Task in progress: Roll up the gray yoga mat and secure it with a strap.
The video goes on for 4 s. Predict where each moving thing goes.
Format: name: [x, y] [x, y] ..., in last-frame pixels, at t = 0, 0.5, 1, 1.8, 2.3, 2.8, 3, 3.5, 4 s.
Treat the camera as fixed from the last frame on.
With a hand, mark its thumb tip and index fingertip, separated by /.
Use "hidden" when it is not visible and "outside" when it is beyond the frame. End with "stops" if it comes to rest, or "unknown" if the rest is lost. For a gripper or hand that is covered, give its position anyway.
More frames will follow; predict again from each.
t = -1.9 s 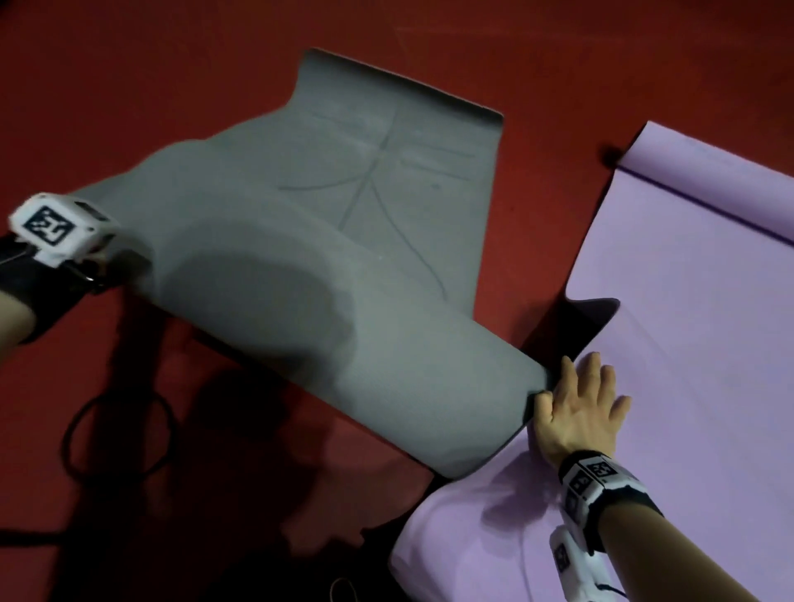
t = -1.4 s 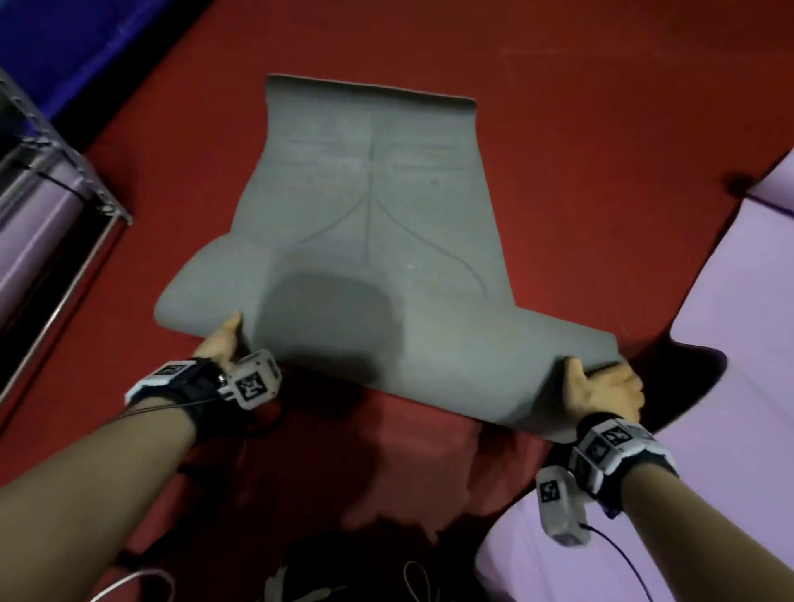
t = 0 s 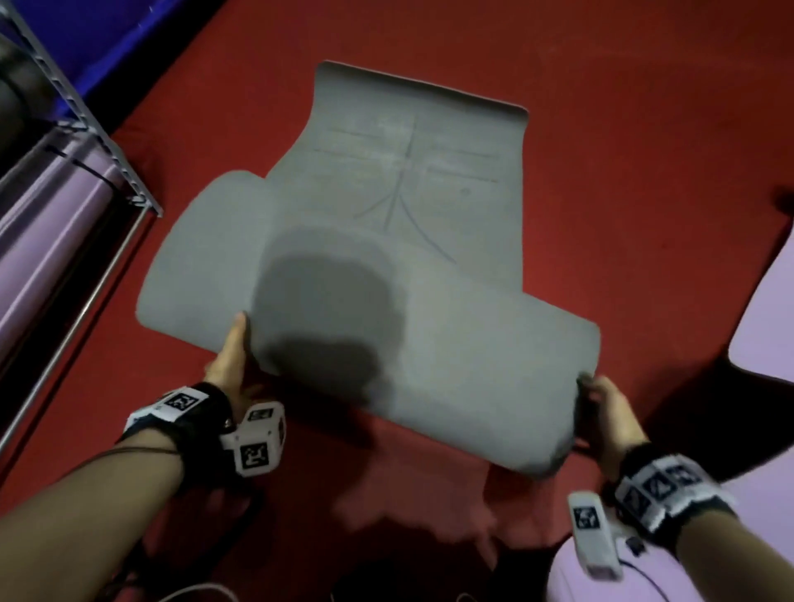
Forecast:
gray yoga mat: [385, 285] [386, 287] [393, 205] [395, 230] [397, 273] [400, 314] [404, 303] [405, 315] [404, 252]
left hand: [255, 317]/[274, 349] [290, 348]/[298, 371] [310, 339]/[314, 340] [189, 300]/[205, 333] unknown

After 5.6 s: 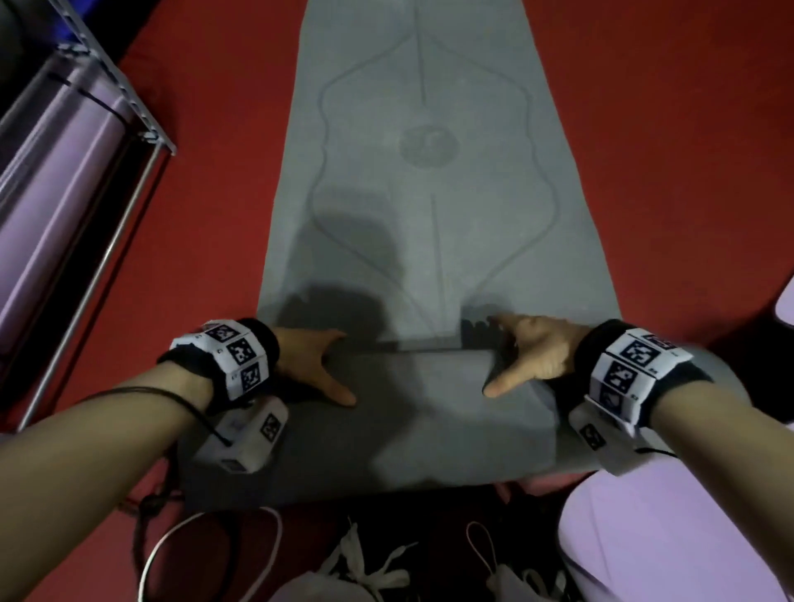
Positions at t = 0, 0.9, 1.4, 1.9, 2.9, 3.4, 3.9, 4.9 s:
gray yoga mat: [428, 261] [435, 239] [439, 229] [442, 244] [437, 263] [437, 268] [434, 270] [437, 276]

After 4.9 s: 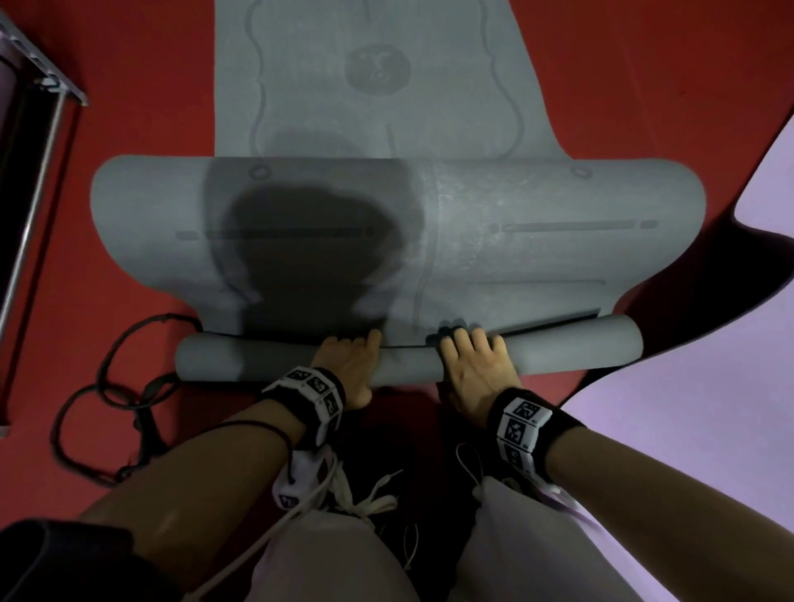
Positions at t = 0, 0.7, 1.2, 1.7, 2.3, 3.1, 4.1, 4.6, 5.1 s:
gray yoga mat: [397, 211] [397, 205] [396, 204] [399, 199] [397, 195] [394, 205] [392, 197] [389, 186] [391, 188]
left hand: [362, 383]/[374, 327] [354, 390]/[361, 346] [364, 371]/[364, 330] [352, 375]/[359, 319] [345, 350]/[355, 324] [354, 368]/[360, 351] [359, 359]/[372, 335] [354, 354]/[359, 330] [349, 361]/[367, 296]
right hand: [450, 407]/[456, 359] [443, 361]/[449, 337] [432, 381]/[446, 328] [428, 366]/[437, 316] [448, 391]/[446, 320] [442, 396]/[450, 339] [432, 369]/[436, 305] [442, 361]/[439, 300] [434, 350]/[437, 289]

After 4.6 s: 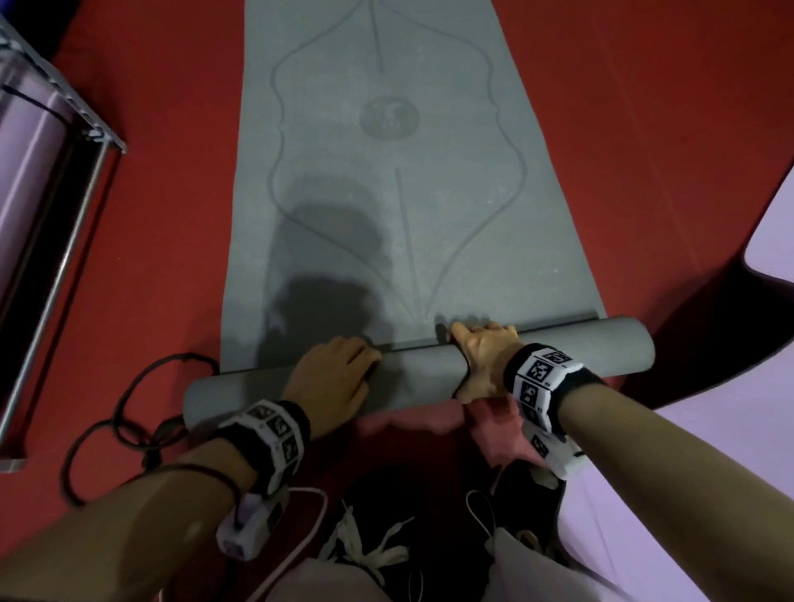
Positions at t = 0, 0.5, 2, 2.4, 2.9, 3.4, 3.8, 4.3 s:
gray yoga mat: [403, 230] [405, 231] [413, 227] [414, 213] [409, 199] [419, 218] [416, 213] [413, 207]
left hand: [367, 393]/[372, 368] [361, 400]/[381, 334] [342, 379]/[370, 350] [339, 362]/[349, 318] [338, 373]/[357, 304] [334, 411]/[361, 351] [335, 382]/[353, 318] [338, 385]/[353, 308]
right hand: [455, 402]/[451, 339] [447, 390]/[450, 328] [430, 412]/[435, 325] [430, 385]/[441, 320] [444, 378]/[441, 307] [446, 408]/[457, 337] [432, 386]/[462, 329] [430, 364]/[455, 311]

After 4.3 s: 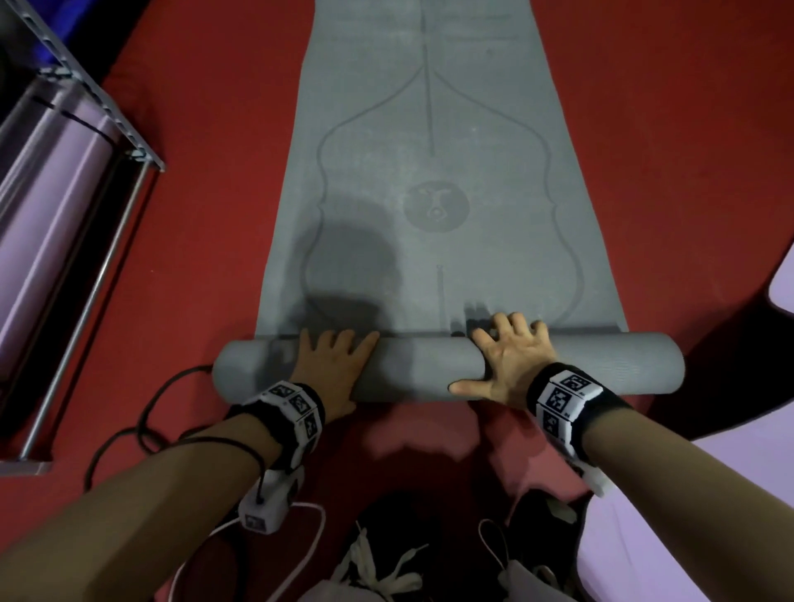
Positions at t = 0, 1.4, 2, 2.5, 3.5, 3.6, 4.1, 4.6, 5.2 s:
gray yoga mat: [437, 233] [440, 231] [440, 247] [441, 250] [445, 248] [444, 257] [442, 245] [442, 232] [446, 255]
left hand: [356, 405]/[373, 329] [371, 407]/[379, 328] [357, 430]/[376, 371] [362, 416]/[380, 355] [337, 436]/[364, 377] [334, 441]/[366, 387] [345, 393]/[361, 332] [345, 413]/[359, 324] [331, 431]/[355, 371]
right hand: [449, 389]/[474, 336] [454, 381]/[477, 332] [476, 434]/[484, 363] [449, 428]/[478, 359] [481, 442]/[497, 374] [483, 452]/[496, 384] [458, 426]/[487, 357] [460, 402]/[484, 334] [483, 435]/[486, 368]

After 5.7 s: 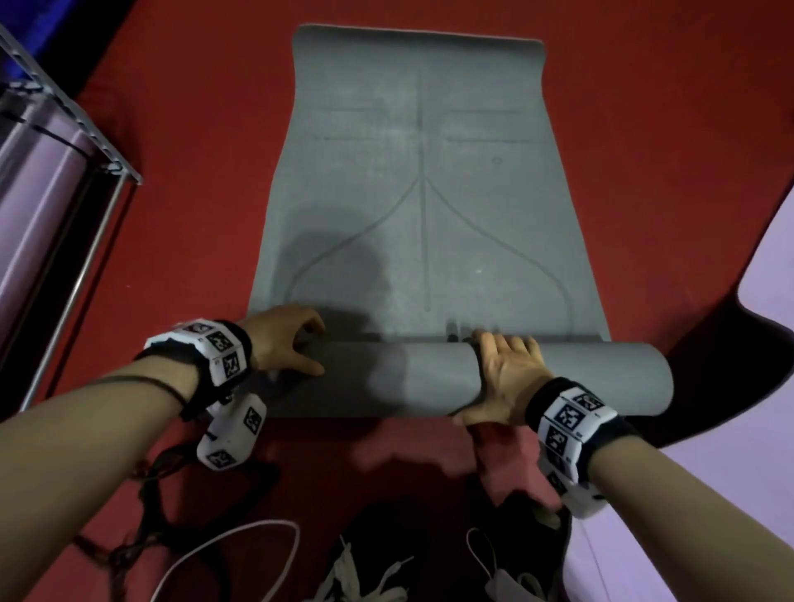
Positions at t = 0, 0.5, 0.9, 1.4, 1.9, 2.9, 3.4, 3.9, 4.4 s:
gray yoga mat: [426, 248] [427, 244] [433, 268] [434, 268] [434, 248] [439, 276] [441, 265] [439, 255] [439, 290]
left hand: [330, 372]/[326, 332] [319, 405]/[329, 319] [299, 434]/[323, 376] [307, 399]/[328, 332] [341, 333]/[319, 316] [312, 418]/[352, 363] [333, 356]/[327, 313] [329, 390]/[348, 300] [306, 417]/[349, 339]
right hand: [450, 423]/[473, 343] [451, 390]/[470, 329] [454, 422]/[470, 371] [462, 432]/[482, 359] [479, 339]/[495, 330] [487, 423]/[494, 355] [471, 405]/[494, 337] [480, 396]/[500, 324] [495, 442]/[492, 374]

